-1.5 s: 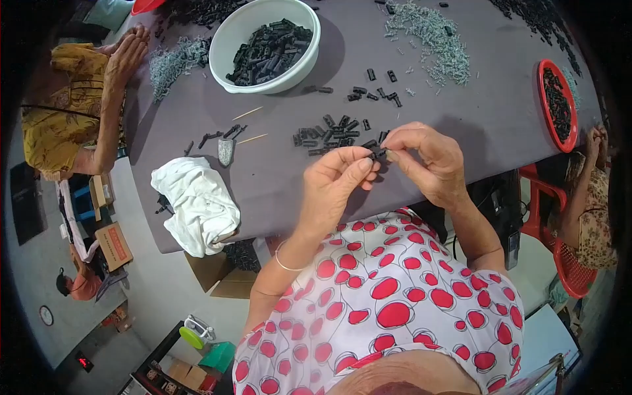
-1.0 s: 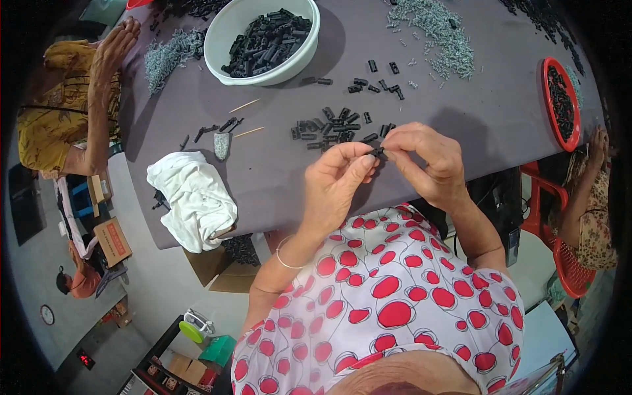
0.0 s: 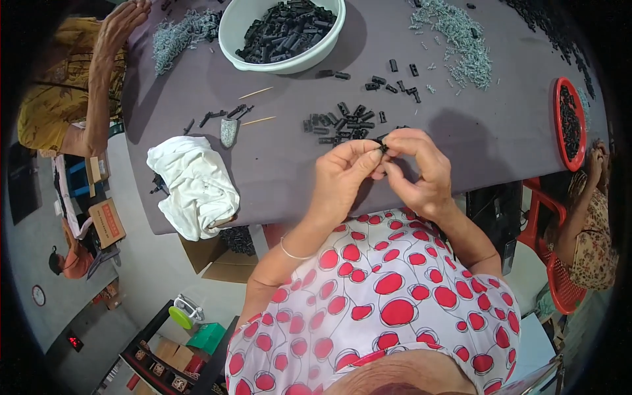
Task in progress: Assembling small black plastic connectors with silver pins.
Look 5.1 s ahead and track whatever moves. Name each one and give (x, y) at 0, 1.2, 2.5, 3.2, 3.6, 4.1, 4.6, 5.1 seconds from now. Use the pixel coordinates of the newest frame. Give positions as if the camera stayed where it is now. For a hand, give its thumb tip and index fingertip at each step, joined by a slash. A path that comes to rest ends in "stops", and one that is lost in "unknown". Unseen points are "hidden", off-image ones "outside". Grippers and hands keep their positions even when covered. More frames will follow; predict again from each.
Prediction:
left hand: (375, 153)/(381, 149) (385, 151)/(388, 149) (381, 162)/(380, 160) (329, 108)/(329, 92) (363, 110)/(354, 77) (354, 151)/(351, 122) (352, 164)/(353, 148) (372, 150)/(374, 141)
right hand: (389, 164)/(391, 144) (386, 165)/(392, 139) (386, 166)/(388, 151) (401, 140)/(402, 127) (382, 105)/(385, 80) (405, 143)/(407, 131) (406, 88)/(408, 82) (404, 129)/(410, 116)

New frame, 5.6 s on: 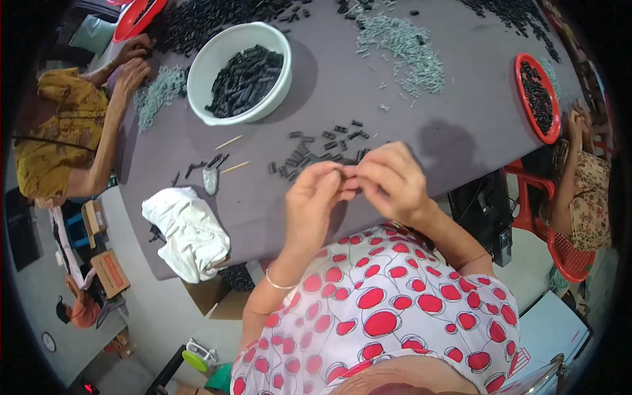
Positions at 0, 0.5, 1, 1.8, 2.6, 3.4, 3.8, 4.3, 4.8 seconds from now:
black plastic connector housing: (343, 176) (347, 184) (354, 190) (356, 180) stops
small silver pin: hidden (382, 105) (382, 105) (382, 104) (367, 113) (374, 101) stops
left hand: (330, 173)/(339, 165) (347, 191)/(347, 183) (354, 200)/(351, 188) (349, 186)/(351, 168) (362, 122)/(357, 116) (366, 106)/(364, 102) (361, 98)/(364, 114) (365, 108)/(363, 105) (370, 107)/(365, 105)
right hand: (365, 178)/(361, 168) (391, 114)/(391, 111) (390, 112)/(391, 108) (390, 107)/(388, 101) (377, 119)/(380, 116) (378, 109)/(377, 105) (381, 109)/(383, 104) stops

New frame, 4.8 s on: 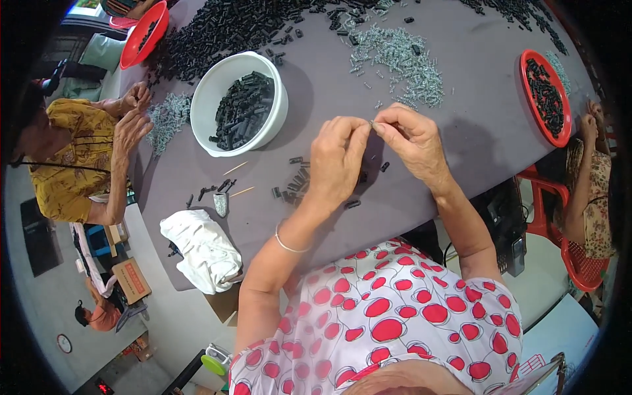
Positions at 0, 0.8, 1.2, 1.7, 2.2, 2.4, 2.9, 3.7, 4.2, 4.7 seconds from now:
black plastic connector housing: (353, 203) (353, 203) (353, 204) (344, 212) (346, 211) (353, 215) (357, 231) (354, 220) (350, 208) (351, 206)
small black plastic insert: (384, 167) (384, 167) (384, 167) (384, 167) (384, 167) (384, 167) (384, 167) (371, 180) (362, 187) (358, 198)
small silver pin: (371, 123) (383, 128) (379, 132) (355, 197) hidden hidden hidden hidden hidden hidden
left hand: (365, 130)/(361, 128) (333, 190)/(331, 182) (350, 212)/(351, 201) (339, 213)/(342, 199) (341, 211)/(337, 191) (346, 216)/(345, 196) (351, 230)/(360, 225) (349, 222)/(356, 215) (343, 211)/(351, 201) (347, 211)/(353, 198)
right hand: (378, 127)/(378, 125) (386, 130)/(387, 129) (383, 133)/(385, 133) (368, 196)/(363, 193) (365, 206)/(356, 198) (364, 218)/(354, 205) (367, 228)/(358, 220) (394, 170)/(384, 161) (366, 185)/(362, 178) (364, 196)/(363, 189)

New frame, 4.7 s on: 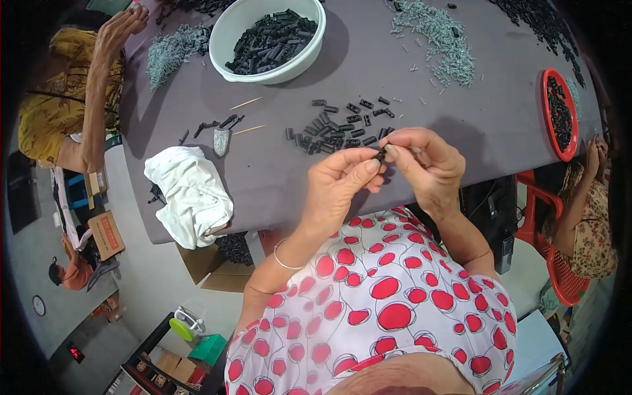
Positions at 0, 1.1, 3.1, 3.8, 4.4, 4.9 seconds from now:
left hand: (369, 165)/(375, 153) (371, 160)/(374, 155) (361, 152)/(369, 152) (368, 165)/(370, 163) (362, 158)/(369, 159) (370, 164)/(373, 165)
right hand: (390, 151)/(391, 143) (384, 157)/(382, 147) (377, 162)/(385, 144) (374, 168)/(388, 158) (373, 161)/(389, 156) (379, 171)/(381, 155)

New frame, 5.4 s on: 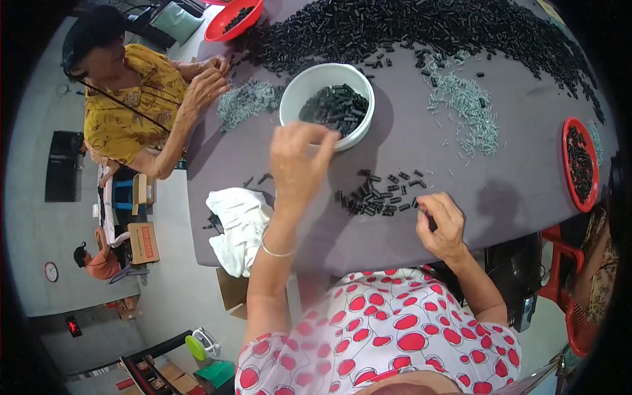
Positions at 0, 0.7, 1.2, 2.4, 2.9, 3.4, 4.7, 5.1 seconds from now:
black plastic connector housing: hidden hidden hidden (396, 209) (407, 217) (409, 221) (398, 227) (398, 226)
left hand: (328, 133)/(321, 129) (365, 148)/(363, 143) (389, 181)/(388, 175) (384, 207)/(390, 199) (394, 215)/(398, 208) (396, 221)/(402, 215) (388, 227)/(397, 223) (388, 226)/(396, 222)
right hand: (422, 215)/(422, 200) (422, 209)/(419, 202) (421, 212)/(420, 204) (423, 213)/(423, 208) (421, 223)/(420, 216) (418, 229)/(417, 217) (411, 199)/(408, 192) (411, 192)/(406, 184)

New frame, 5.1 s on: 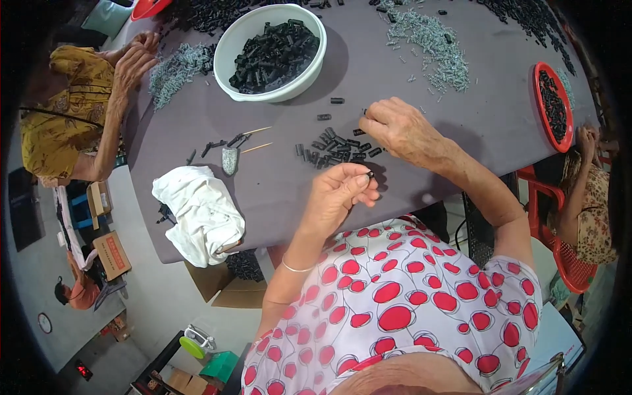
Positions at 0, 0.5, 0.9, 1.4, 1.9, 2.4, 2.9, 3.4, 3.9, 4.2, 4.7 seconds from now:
black plastic connector housing: (370, 175) (370, 173) (368, 164) (378, 165) (382, 165) (381, 163) (380, 162) (386, 167) (389, 164) (379, 159) (380, 159)
small black plastic insert: hidden hidden (385, 142) (387, 159) (387, 161) (383, 160) (382, 160) (388, 164) hidden hidden hidden
left hand: (358, 177)/(367, 171) (357, 177)/(366, 171) (356, 169)/(364, 162) (368, 172)/(374, 163) (373, 171)/(378, 163) (375, 169)/(379, 162) (375, 169)/(380, 162) (373, 170)/(388, 166) (380, 167)/(387, 162) (372, 163)/(376, 162) (376, 165)/(379, 164)
right hand: (377, 136)/(371, 127) (375, 123)/(367, 116) (391, 139)/(386, 131) (391, 162)/(395, 153) (392, 163)/(396, 155) (390, 162)/(392, 156) (386, 168)/(389, 159) (387, 176)/(395, 154) (383, 177)/(392, 156) (378, 172)/(385, 148) (377, 176)/(381, 153)

